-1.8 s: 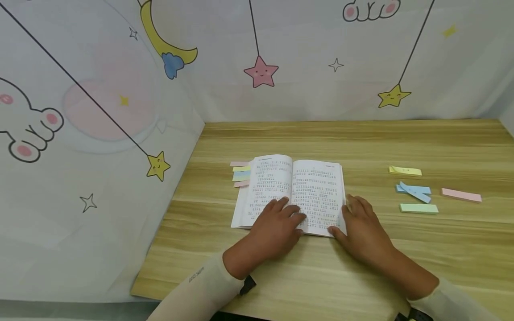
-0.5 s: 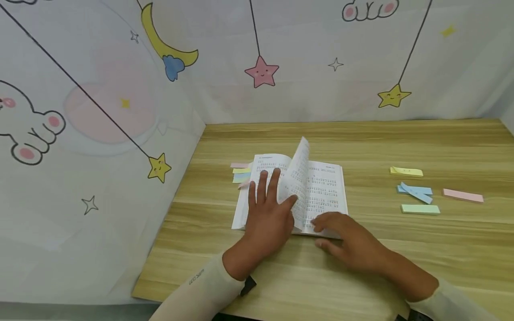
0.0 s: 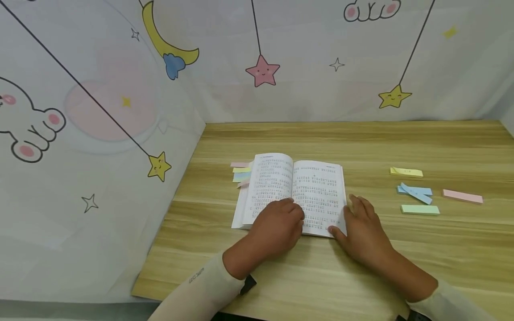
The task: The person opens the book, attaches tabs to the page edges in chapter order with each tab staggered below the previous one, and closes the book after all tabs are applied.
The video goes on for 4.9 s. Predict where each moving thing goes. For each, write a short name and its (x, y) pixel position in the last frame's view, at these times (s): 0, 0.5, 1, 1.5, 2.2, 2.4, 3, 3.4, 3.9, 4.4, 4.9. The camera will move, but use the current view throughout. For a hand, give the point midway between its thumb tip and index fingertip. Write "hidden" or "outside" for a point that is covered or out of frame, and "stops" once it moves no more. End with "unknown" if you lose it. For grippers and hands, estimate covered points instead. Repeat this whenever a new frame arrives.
left hand: (295, 221) (295, 228) (295, 226) (296, 201) (289, 216) (301, 225) (303, 224) (282, 189) (302, 225) (276, 187) (301, 226)
right hand: (332, 218) (332, 218) (334, 218) (315, 219) (336, 216) (334, 217) (330, 214) (336, 210) (328, 218) stops

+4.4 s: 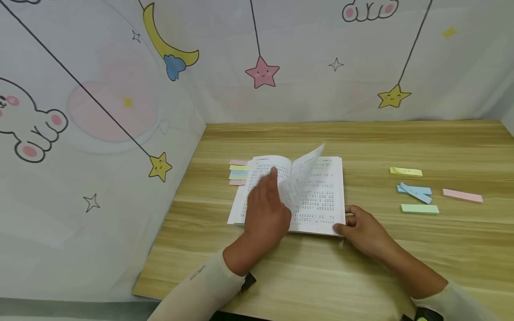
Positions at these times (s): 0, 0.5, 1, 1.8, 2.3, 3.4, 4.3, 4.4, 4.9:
left hand: (275, 186) (300, 225) (291, 204) (297, 217) (281, 201) (301, 219) (302, 223) (301, 219) (288, 203)

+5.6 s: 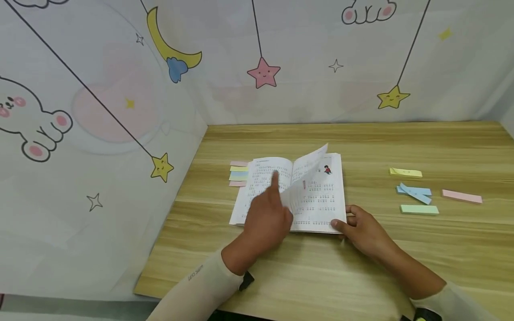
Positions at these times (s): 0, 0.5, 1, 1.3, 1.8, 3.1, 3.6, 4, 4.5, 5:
yellow sticky tab: (406, 171) (406, 171) (406, 171) (406, 171) (401, 168) hidden (348, 190) stops
left hand: (278, 191) (293, 224) stops
right hand: (328, 217) (333, 218) (363, 195) (400, 171) (392, 161) (345, 184) (335, 192) stops

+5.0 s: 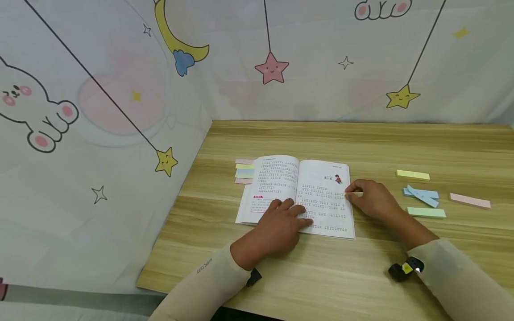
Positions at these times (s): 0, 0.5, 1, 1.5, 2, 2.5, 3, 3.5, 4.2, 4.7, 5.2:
yellow sticky tab: (356, 193) (354, 195) (361, 194) (361, 194) (359, 184) (355, 176) (295, 153) (243, 184) stops
left hand: (299, 225) (299, 225) (302, 223) (302, 222) (299, 219) (303, 217) (285, 190) (308, 224) (282, 184) (307, 220) (279, 181)
right hand: (340, 194) (340, 198) (349, 220) (344, 225) (337, 222) (328, 219) (334, 221) stops

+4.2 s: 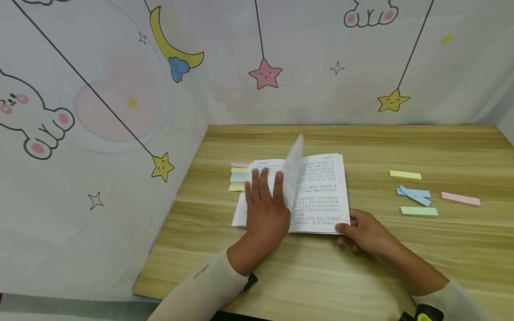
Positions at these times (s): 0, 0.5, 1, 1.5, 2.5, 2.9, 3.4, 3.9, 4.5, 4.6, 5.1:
left hand: (278, 186) (303, 222) (274, 183) (302, 225) (302, 217) (289, 198) (298, 217) (299, 210) (302, 218) (303, 220) (272, 183)

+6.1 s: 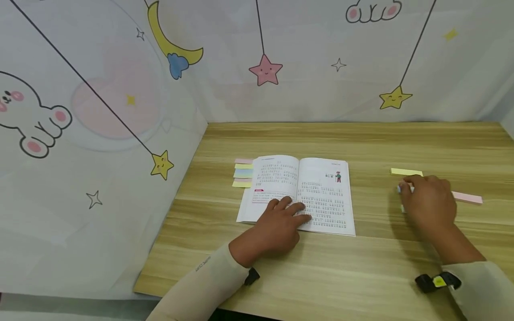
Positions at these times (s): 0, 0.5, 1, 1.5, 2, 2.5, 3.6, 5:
yellow sticky tab: (242, 185) (242, 185) (242, 185) (242, 185) (242, 185) (242, 185) (242, 185) (312, 155)
blue sticky tab: (408, 188) (406, 187) (382, 188) (355, 198) (355, 199) (355, 199) (358, 205) (357, 206)
right hand: (394, 184) (398, 185) (371, 184) (342, 198) (340, 199) (340, 199) (342, 205) (341, 205)

